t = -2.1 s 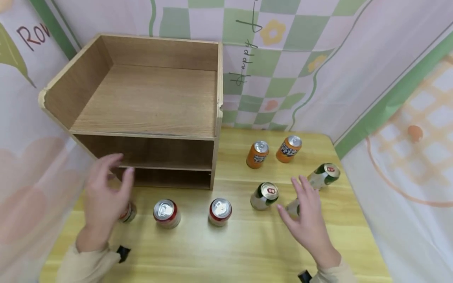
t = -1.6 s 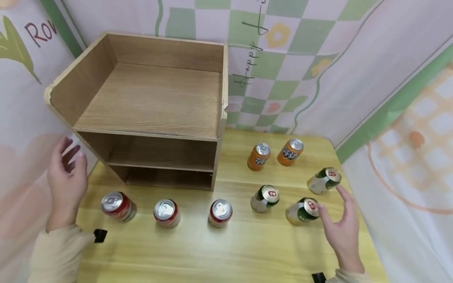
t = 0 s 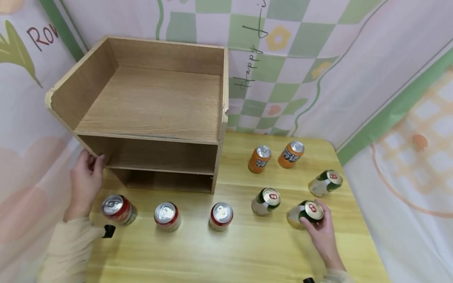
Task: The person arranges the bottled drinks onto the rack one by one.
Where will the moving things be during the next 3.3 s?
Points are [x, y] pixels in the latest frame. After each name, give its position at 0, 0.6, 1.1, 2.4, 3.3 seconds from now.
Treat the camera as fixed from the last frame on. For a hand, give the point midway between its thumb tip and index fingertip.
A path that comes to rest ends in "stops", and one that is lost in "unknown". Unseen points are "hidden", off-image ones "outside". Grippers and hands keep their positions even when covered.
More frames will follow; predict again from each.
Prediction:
green and gold drink can: [305, 214] [303, 213] [304, 213] [310, 212] [328, 186]
right hand: [318, 209] [318, 206] [317, 206] [324, 202] [339, 176]

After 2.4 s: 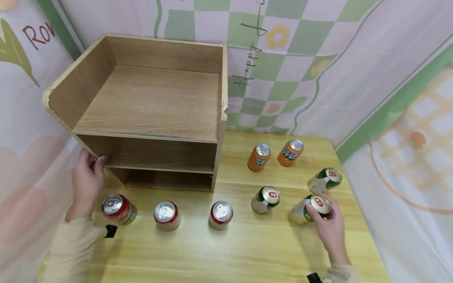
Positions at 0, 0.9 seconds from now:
green and gold drink can: [310, 210] [326, 184]
right hand: [324, 200] [338, 174]

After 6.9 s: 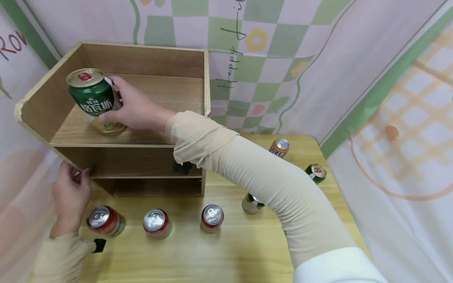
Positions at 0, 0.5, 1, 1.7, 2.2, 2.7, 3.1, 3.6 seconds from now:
green and gold drink can: [98, 101] [85, 102] [74, 101] [65, 97] [66, 97] [70, 100] stops
right hand: [111, 98] [99, 100] [88, 101] [81, 103] [83, 103] [110, 99] [126, 86] [148, 86]

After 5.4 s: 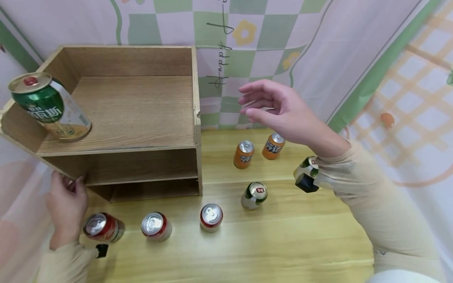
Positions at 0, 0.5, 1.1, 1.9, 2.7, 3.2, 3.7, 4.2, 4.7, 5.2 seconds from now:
right hand: [252, 102] [280, 114] [312, 124] [327, 143] [325, 154] [322, 157] [322, 159] stops

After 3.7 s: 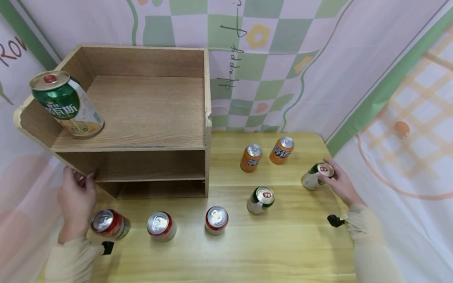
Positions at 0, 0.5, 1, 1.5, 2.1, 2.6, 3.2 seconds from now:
green and white drink can: [317, 176] [318, 177] [317, 177] [317, 178] [321, 174] [325, 167] [331, 156]
right hand: [331, 166] [330, 169] [327, 167] [329, 168] [333, 163] [336, 154] [341, 141]

